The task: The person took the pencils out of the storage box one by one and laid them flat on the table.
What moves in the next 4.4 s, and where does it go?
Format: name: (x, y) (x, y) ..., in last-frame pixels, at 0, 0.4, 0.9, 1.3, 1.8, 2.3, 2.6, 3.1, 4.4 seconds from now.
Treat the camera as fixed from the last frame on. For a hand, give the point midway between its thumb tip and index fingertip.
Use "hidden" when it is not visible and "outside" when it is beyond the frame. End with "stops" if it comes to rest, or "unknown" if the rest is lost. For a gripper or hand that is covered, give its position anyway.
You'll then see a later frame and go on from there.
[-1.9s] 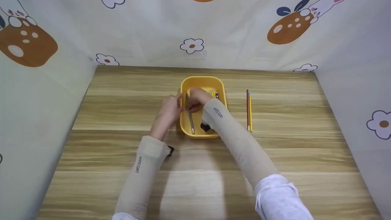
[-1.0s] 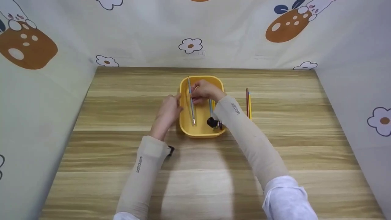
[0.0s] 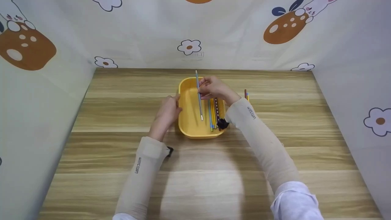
gray-blue pencil with silver ferrule: (199, 95) (206, 95) (215, 94) (223, 93) (234, 93) (240, 97) (244, 99) (251, 102) (250, 110)
right hand: (196, 90) (203, 90) (212, 90) (220, 88) (232, 89) (238, 92) (242, 93) (248, 97) (249, 104)

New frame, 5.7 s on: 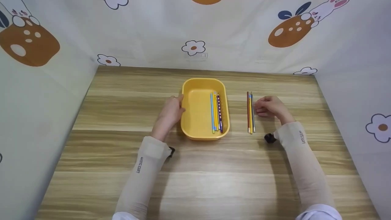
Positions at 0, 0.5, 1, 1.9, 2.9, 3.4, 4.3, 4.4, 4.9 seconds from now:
left hand: (182, 103) (182, 103) (182, 104) (183, 104) (190, 117) (189, 119) stops
right hand: (254, 105) (252, 105) (250, 103) (239, 99) (224, 97) (218, 96) (208, 99) (207, 100) (206, 108)

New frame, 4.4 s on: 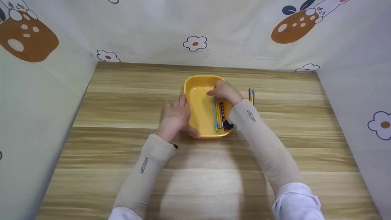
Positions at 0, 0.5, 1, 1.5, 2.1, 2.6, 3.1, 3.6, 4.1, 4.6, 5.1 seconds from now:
light blue pencil with green eraser: (215, 112) (214, 112) (213, 111) (210, 108) (212, 101) (219, 97) (229, 95) (238, 93) (250, 95) (258, 99) (261, 102)
right hand: (209, 96) (208, 104) (208, 105) (204, 100) (207, 93) (215, 89) (226, 86) (236, 85) (248, 87) (257, 91) (259, 94)

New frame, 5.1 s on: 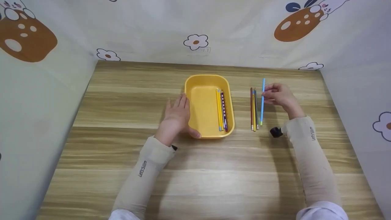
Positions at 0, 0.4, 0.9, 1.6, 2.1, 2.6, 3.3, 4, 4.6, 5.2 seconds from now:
light blue pencil with green eraser: (263, 101) (261, 105) (257, 109) (253, 107) stops
right hand: (261, 94) (259, 98) (257, 101) (258, 99) (256, 96) (250, 93) (240, 89) (226, 86) (212, 87) (209, 92)

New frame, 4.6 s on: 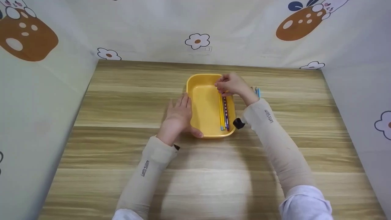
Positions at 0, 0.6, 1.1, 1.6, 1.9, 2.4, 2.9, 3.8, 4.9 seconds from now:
yellow pencil with blue eraser: (221, 110) (221, 110) (221, 110) (220, 111) (216, 111) (212, 110) (210, 109) (211, 105) (222, 103)
right hand: (214, 87) (211, 91) (211, 94) (215, 97) (211, 103) (209, 108) (205, 104) (207, 98) (220, 94)

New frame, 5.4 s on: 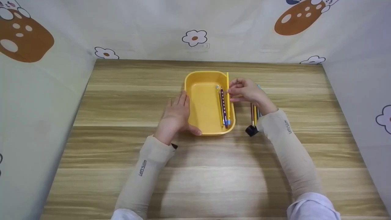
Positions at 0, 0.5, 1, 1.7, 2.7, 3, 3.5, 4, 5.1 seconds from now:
yellow pencil with blue eraser: (229, 98) (235, 96) (246, 92) (261, 93) (265, 103) (262, 105) stops
right hand: (226, 91) (234, 88) (246, 84) (260, 87) (262, 97) (260, 98) (260, 98) (261, 96) (255, 91)

